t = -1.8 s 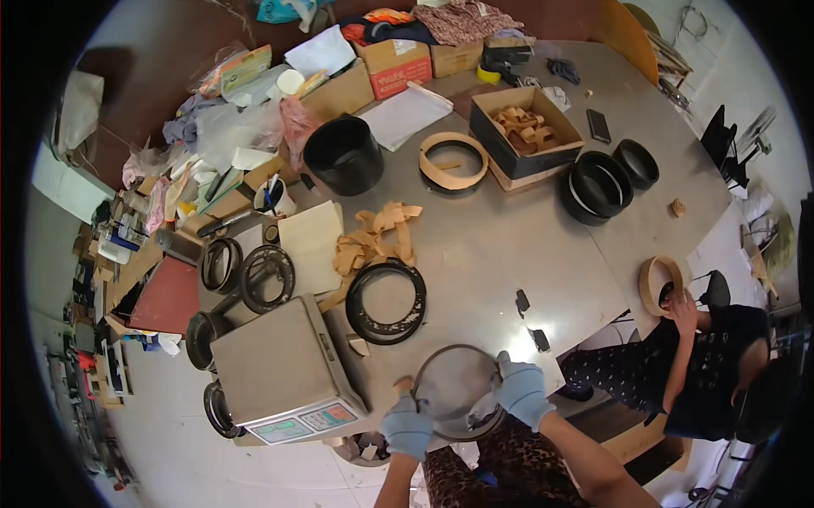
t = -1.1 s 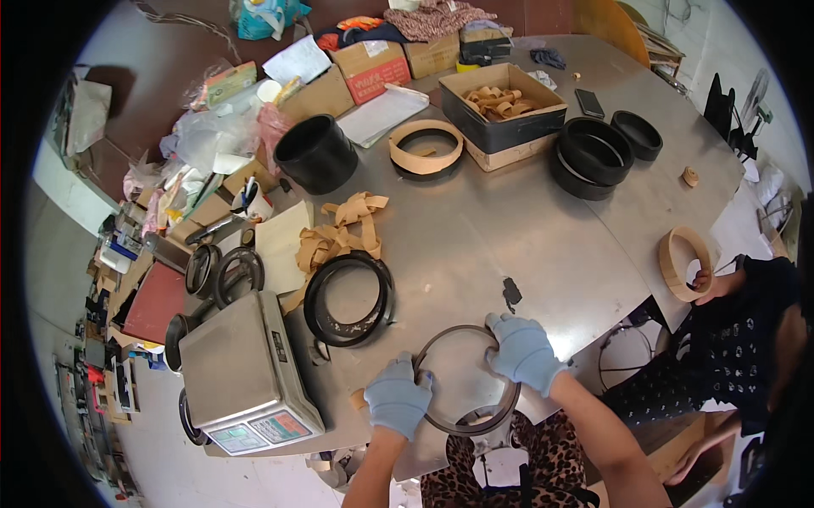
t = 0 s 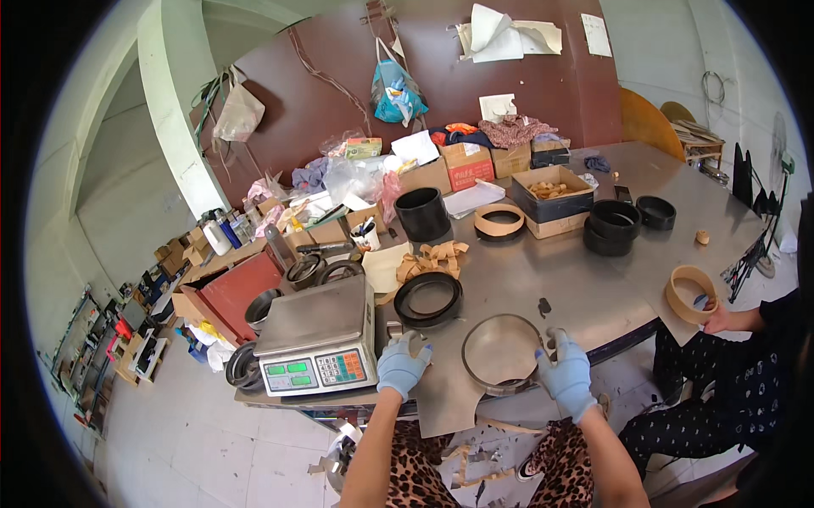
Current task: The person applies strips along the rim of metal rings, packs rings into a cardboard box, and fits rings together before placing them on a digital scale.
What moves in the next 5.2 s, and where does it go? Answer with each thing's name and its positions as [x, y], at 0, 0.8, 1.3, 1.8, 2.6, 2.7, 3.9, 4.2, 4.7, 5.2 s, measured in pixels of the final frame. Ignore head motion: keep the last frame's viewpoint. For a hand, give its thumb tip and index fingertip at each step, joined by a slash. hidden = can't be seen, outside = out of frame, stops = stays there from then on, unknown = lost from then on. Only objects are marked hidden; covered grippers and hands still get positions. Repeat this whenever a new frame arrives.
small roll of brown paper strip: [415, 343] [498, 436] [560, 328] [513, 307] [541, 428] [528, 430] [497, 413] [497, 422] [503, 398] [507, 393]
left hand: [431, 350]/[416, 332] [501, 452]/[490, 396] [477, 349]/[463, 325] [467, 356]/[460, 340] [495, 417]/[501, 396] [496, 411]/[501, 393] [493, 397]/[504, 377] [495, 407]/[503, 383] [499, 408]/[498, 387] [505, 399]/[520, 387]
right hand: [539, 352]/[549, 333] [506, 438]/[500, 418] [569, 331]/[564, 320] [520, 303]/[511, 301] [552, 429]/[545, 419] [533, 430]/[531, 418] [481, 424]/[499, 408] [486, 435]/[512, 414] [509, 382]/[526, 362] [507, 383]/[514, 374]

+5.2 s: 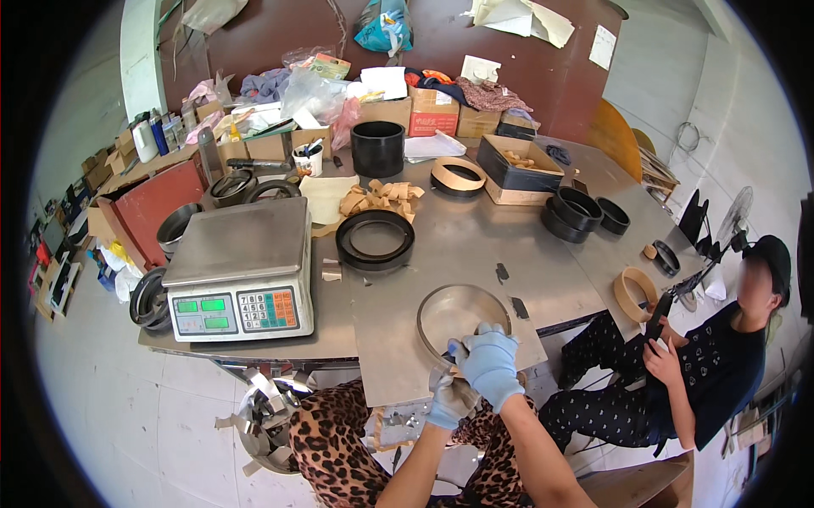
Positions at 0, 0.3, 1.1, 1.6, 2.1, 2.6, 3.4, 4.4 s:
large thin metal ring: [463, 328] [461, 328] [464, 326] [459, 330] [452, 331] [458, 332] [441, 342] [458, 336]
small roll of brown paper strip: [460, 359] [468, 392] [466, 361] [480, 390] [473, 341] [471, 365] [448, 376] [460, 361]
left hand: [448, 365]/[462, 354] [448, 386]/[467, 381] [457, 372]/[460, 357] [457, 386]/[465, 375] [460, 383]/[462, 367] [459, 379]/[468, 369] [436, 382]/[453, 373] [453, 377]/[459, 362]
right hand: [460, 349]/[468, 340] [458, 395]/[477, 386] [462, 352]/[474, 341] [465, 391]/[483, 384] [472, 346]/[480, 329] [462, 300]/[464, 281] [456, 337]/[461, 317] [458, 352]/[471, 340]

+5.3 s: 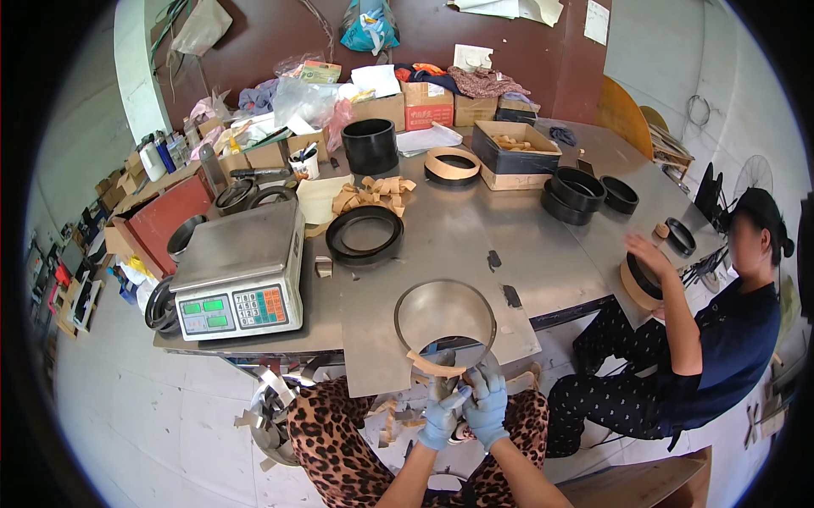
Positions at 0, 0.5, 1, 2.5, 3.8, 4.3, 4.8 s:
small roll of brown paper strip: [467, 389] [458, 341] [469, 364] [445, 368] [479, 421] [461, 363] [473, 409]
left hand: [466, 389]/[450, 358] [445, 381]/[452, 362] [453, 380]/[468, 369] [430, 380]/[445, 362] [442, 385]/[438, 362] [443, 375]/[450, 356] [459, 394]/[450, 368]
right hand: [465, 391]/[471, 372] [454, 351]/[465, 334] [461, 393]/[482, 383] [438, 302]/[436, 291] [471, 424]/[477, 411] [456, 363]/[466, 359] [467, 412]/[477, 399]

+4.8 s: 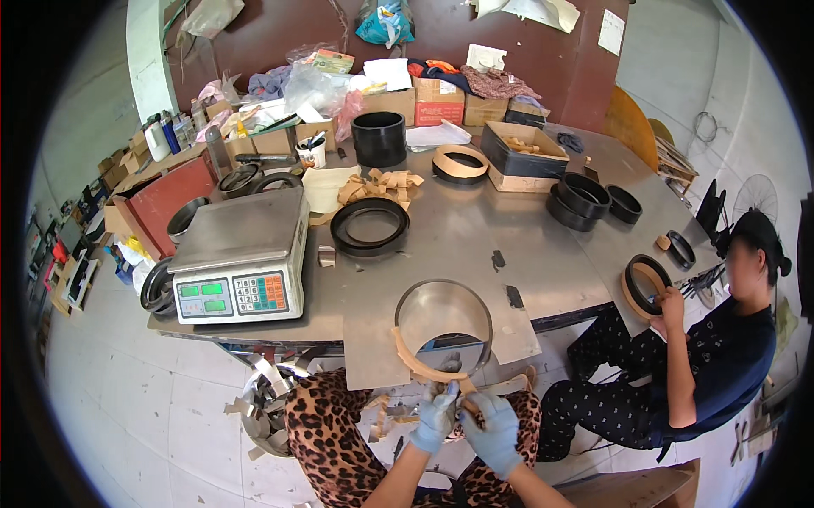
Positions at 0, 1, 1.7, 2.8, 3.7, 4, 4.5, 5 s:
small roll of brown paper strip: [472, 408] [476, 392] [453, 364] [460, 362] [445, 369] [454, 399] [468, 345] [472, 380]
left hand: [458, 392]/[450, 366] [456, 393]/[455, 375] [442, 378]/[456, 366] [449, 376]/[460, 361] [439, 372]/[458, 362] [431, 387]/[450, 379] [446, 379]/[451, 356] [450, 386]/[465, 377]
right hand: [466, 411]/[477, 398] [465, 399]/[480, 388] [464, 384]/[476, 372] [428, 315]/[418, 298] [440, 317]/[440, 302] [441, 396]/[462, 387] [462, 351]/[473, 341] [462, 390]/[483, 384]

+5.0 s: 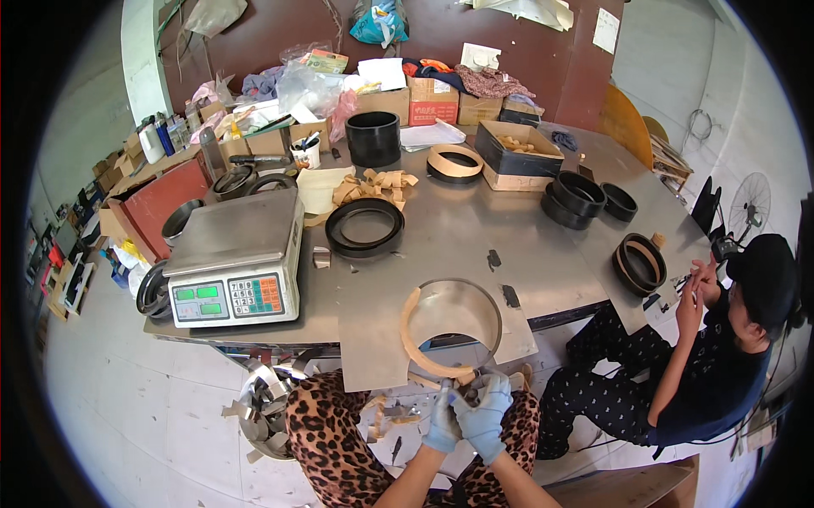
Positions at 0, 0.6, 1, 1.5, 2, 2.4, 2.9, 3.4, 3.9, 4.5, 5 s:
large thin metal ring: [450, 329] [450, 331] [446, 332] [442, 331] [445, 332] [448, 337] [432, 335] [439, 332] stops
small roll of brown paper strip: [467, 380] [462, 348] [468, 372] [491, 367] [464, 363] [462, 368] [435, 370] [452, 402] [447, 355] [466, 398] [456, 356]
left hand: [446, 387]/[460, 378] [451, 378]/[457, 361] [454, 386]/[466, 373] [458, 389]/[455, 367] [452, 382]/[464, 365] [448, 379]/[458, 364] [422, 378]/[438, 362] [436, 386]/[438, 372] [439, 372]/[443, 355] [446, 392]/[448, 377] [444, 376]/[450, 358]
right hand: [457, 390]/[478, 384] [457, 351]/[467, 337] [466, 395]/[485, 385] [486, 374]/[495, 356] [448, 308]/[452, 285] [438, 302]/[433, 289] [446, 339]/[455, 322] [439, 408]/[457, 402] [445, 350]/[456, 336] [454, 400]/[469, 391] [448, 353]/[460, 342]

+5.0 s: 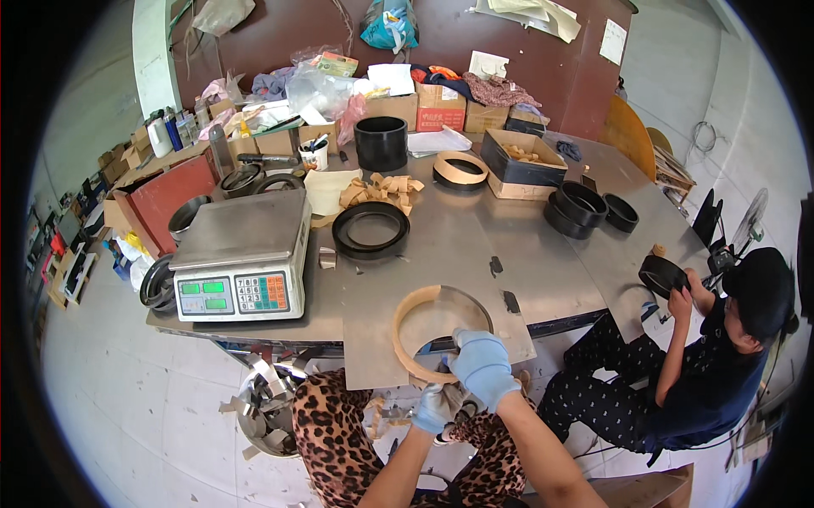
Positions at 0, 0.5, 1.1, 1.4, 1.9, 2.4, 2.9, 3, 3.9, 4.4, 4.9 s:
large thin metal ring: [441, 334] [438, 336] [435, 336] [432, 337] [431, 336] [421, 340] [438, 340] [444, 336] [445, 331] [444, 331] [438, 331]
small roll of brown paper strip: [455, 358] [468, 395] [449, 363] [457, 370] [502, 391] [450, 365] [450, 373] [444, 370] [471, 413] [450, 354] [463, 402]
left hand: [443, 378]/[449, 361] [442, 393]/[452, 382] [441, 377]/[446, 357] [445, 386]/[458, 372] [456, 394]/[444, 366] [445, 378]/[451, 363] [431, 381]/[445, 363] [425, 377]/[445, 361] [440, 384]/[437, 362] [446, 368]/[451, 354] [446, 388]/[450, 373]
right hand: [447, 355]/[460, 345] [451, 393]/[470, 386] [446, 356]/[457, 344] [472, 391]/[487, 385] [488, 388]/[497, 372] [439, 341]/[442, 326] [436, 311]/[433, 296] [451, 310]/[449, 291] [464, 420]/[472, 406] [450, 359]/[462, 350] [456, 409]/[468, 396]

